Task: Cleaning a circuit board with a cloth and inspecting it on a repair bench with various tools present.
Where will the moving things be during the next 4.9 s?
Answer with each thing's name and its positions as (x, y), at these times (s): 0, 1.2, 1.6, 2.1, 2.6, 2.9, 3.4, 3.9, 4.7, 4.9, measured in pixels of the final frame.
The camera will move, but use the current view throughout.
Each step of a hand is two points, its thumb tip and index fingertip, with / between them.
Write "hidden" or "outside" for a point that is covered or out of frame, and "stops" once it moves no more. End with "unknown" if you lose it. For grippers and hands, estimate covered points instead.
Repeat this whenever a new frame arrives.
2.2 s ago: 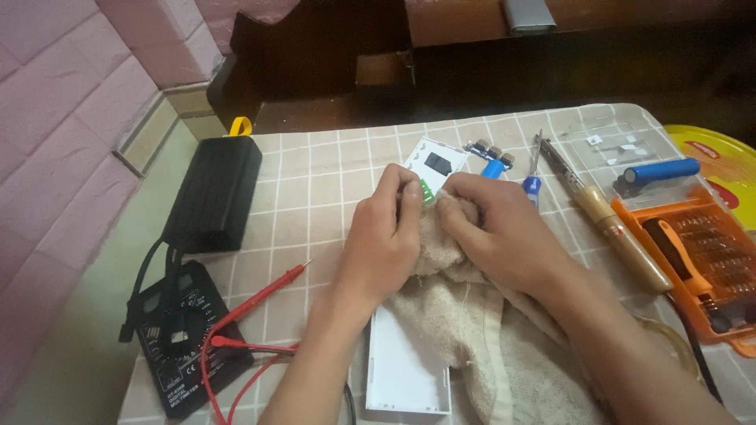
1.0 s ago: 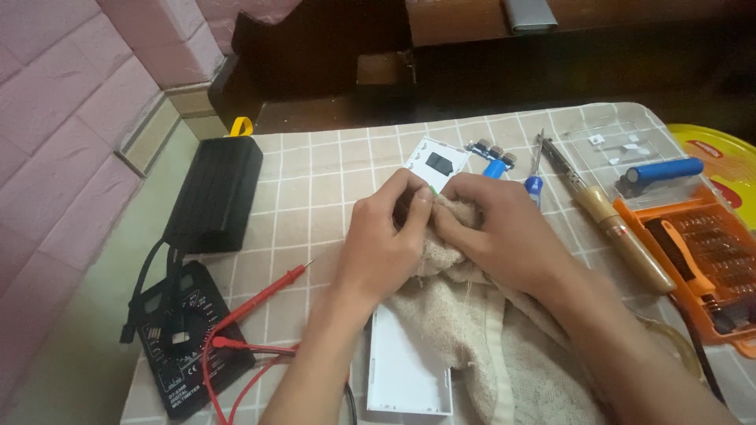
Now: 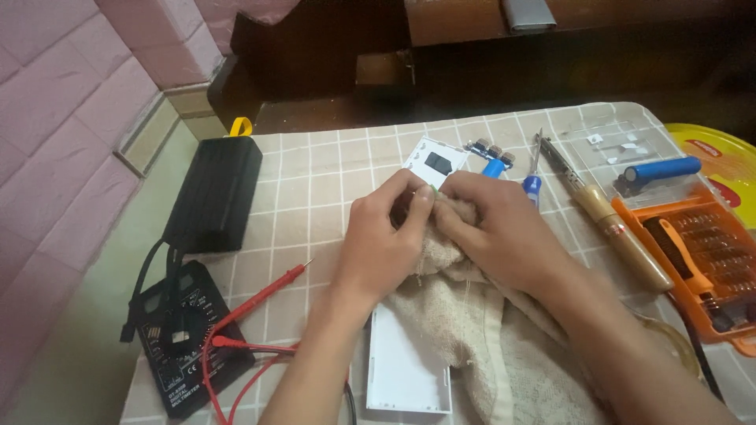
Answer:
left hand: (424, 187)/(436, 211) (416, 182)/(427, 214) (422, 190)/(430, 204) (416, 192)/(429, 208) (418, 188)/(430, 204) (422, 186)/(430, 205) (412, 178)/(424, 203) (408, 170)/(423, 208) (421, 174)/(425, 211) (427, 175)/(429, 213)
right hand: (437, 206)/(439, 215) (430, 202)/(443, 217) (439, 189)/(438, 215) (438, 198)/(440, 223) (441, 186)/(443, 210) (443, 194)/(443, 206) (440, 189)/(439, 200) (442, 181)/(436, 201) stops

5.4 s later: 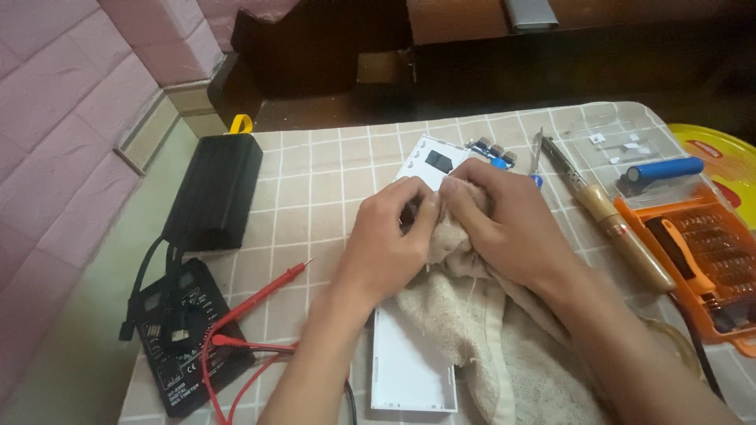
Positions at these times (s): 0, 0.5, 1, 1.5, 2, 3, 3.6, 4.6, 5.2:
beige cloth: (493, 326) (492, 326) (493, 325) (493, 326) (494, 326) (494, 327) (494, 328) (494, 330) (494, 304)
left hand: (437, 190)/(438, 220) (434, 187)/(441, 215) (429, 190)/(435, 211) (433, 193)/(434, 220) (433, 191)/(438, 212) (431, 190)/(437, 214) (436, 181)/(439, 210) (432, 189)/(439, 218) (320, 179)/(329, 198)
right hand: (444, 178)/(440, 197) (454, 181)/(448, 205) (452, 173)/(445, 199) (460, 162)/(456, 194) (448, 177)/(446, 212) (450, 180)/(450, 213) (438, 198)/(442, 217) (445, 195)/(444, 224) (492, 200)/(488, 239)

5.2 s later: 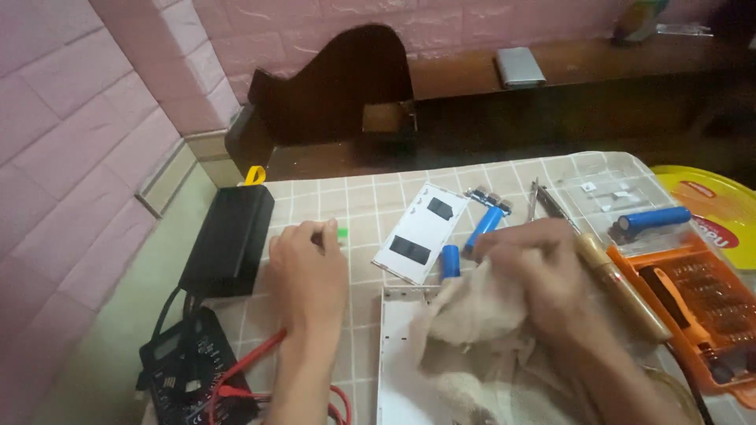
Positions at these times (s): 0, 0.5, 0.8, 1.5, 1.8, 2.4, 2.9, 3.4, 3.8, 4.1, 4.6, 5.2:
beige cloth: (490, 348) (612, 313) (606, 304) (613, 304) (618, 343) (585, 366) (539, 368) (516, 364) (535, 365) (545, 349) (524, 371) (521, 370)
small green circuit board: (343, 235) (339, 238) (337, 241) (337, 241) (328, 249) (330, 242) (425, 262) (429, 269) (432, 275) (439, 291) (435, 331) (422, 305)
left hand: (325, 223)/(333, 241) (358, 224)/(355, 213) (394, 242)/(399, 236) (345, 246)/(356, 230) (329, 258)/(332, 234) (321, 244)/(327, 217) (417, 261)/(404, 222) (420, 258)/(424, 246) (433, 282)/(442, 278) (436, 296)/(451, 289) (437, 315)/(438, 286) (441, 310)/(462, 276)
right hand: (485, 247)/(483, 284) (706, 185)/(655, 227) (686, 178)/(647, 221) (651, 162)/(640, 215) (640, 151)/(609, 201) (520, 284)/(479, 301) (442, 279)/(447, 294) (440, 263)/(436, 279) (451, 268)/(480, 303) (488, 228)/(504, 247) (449, 308)/(434, 304) (433, 303)/(421, 302)

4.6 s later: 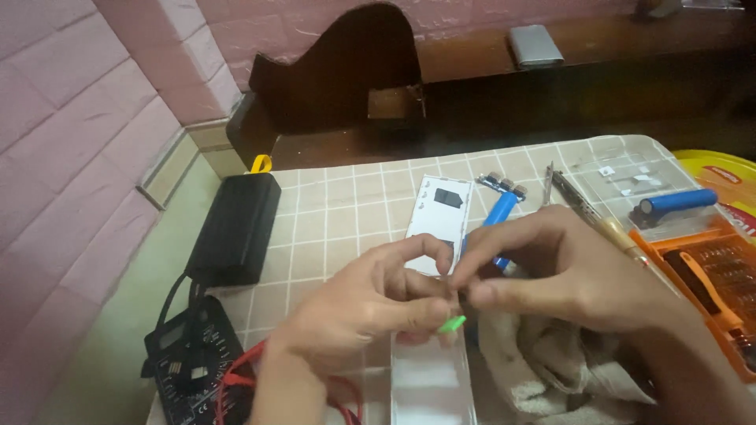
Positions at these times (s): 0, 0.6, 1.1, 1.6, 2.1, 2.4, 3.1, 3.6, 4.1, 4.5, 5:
beige cloth: (549, 366) (544, 365) (547, 368) (547, 357) (543, 359) (542, 371) (539, 375) (544, 377) (545, 382) (547, 390) (556, 382)
small green circuit board: (451, 323) (436, 296) (447, 297) (440, 297) (440, 289) (445, 305) (443, 304) (444, 307) hidden hidden hidden
left hand: (452, 307)/(451, 277) (455, 302)/(476, 266) (450, 284)/(454, 256) (458, 265)/(420, 254) (434, 236)/(433, 241) (400, 222)/(411, 241) (410, 228)/(417, 248) (408, 229)/(413, 256) (412, 230)/(415, 256) (416, 231)/(419, 255) (419, 236)/(423, 258)
right hand: (465, 298)/(449, 295) (447, 294)/(435, 293) (452, 296)/(452, 299) (442, 293)/(452, 297) (447, 279)/(440, 285) (440, 294)/(441, 295) (441, 272)/(463, 302) (435, 288)/(452, 307) (450, 312)/(445, 305) (461, 306)/(461, 329) (473, 304)/(469, 331)

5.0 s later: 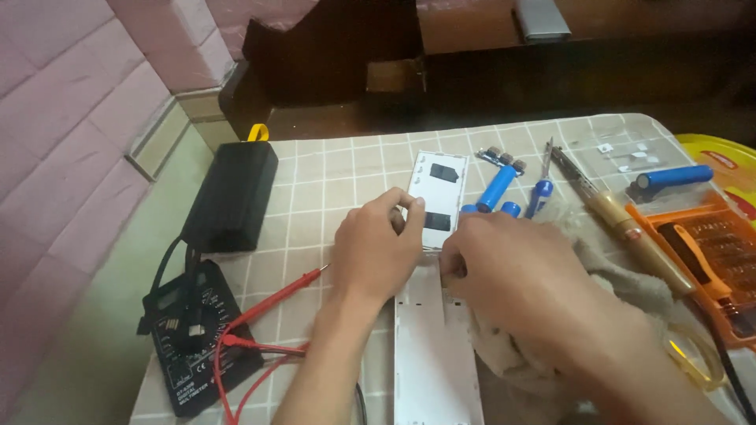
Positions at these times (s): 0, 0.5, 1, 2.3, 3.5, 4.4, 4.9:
beige cloth: (543, 342) (534, 344) (542, 337) (611, 302) (600, 281) (652, 312) (578, 295)
small green circuit board: hidden hidden (447, 281) (432, 290) stops
white cover with black pads: (435, 198) (435, 198) (435, 198) (433, 204) (381, 187) (369, 193) (369, 193)
white power bank shell: (435, 339) (435, 339) (433, 326) (427, 318) stops
blue cylindrical battery: (496, 189) (496, 189) (496, 189) (496, 189) (496, 189) (436, 152) (442, 183)
left hand: (416, 204)/(419, 227) (437, 242)/(438, 247) (431, 273)/(440, 254) (433, 215)/(422, 256) (391, 213)/(371, 184) (416, 169)/(429, 193) (417, 178)/(422, 222)
right hand: (467, 269)/(462, 296) (452, 266)/(444, 273) (440, 248)/(476, 278) (686, 109)/(652, 128) (724, 112)/(692, 122) (619, 266)/(554, 301) (616, 119)/(590, 146)

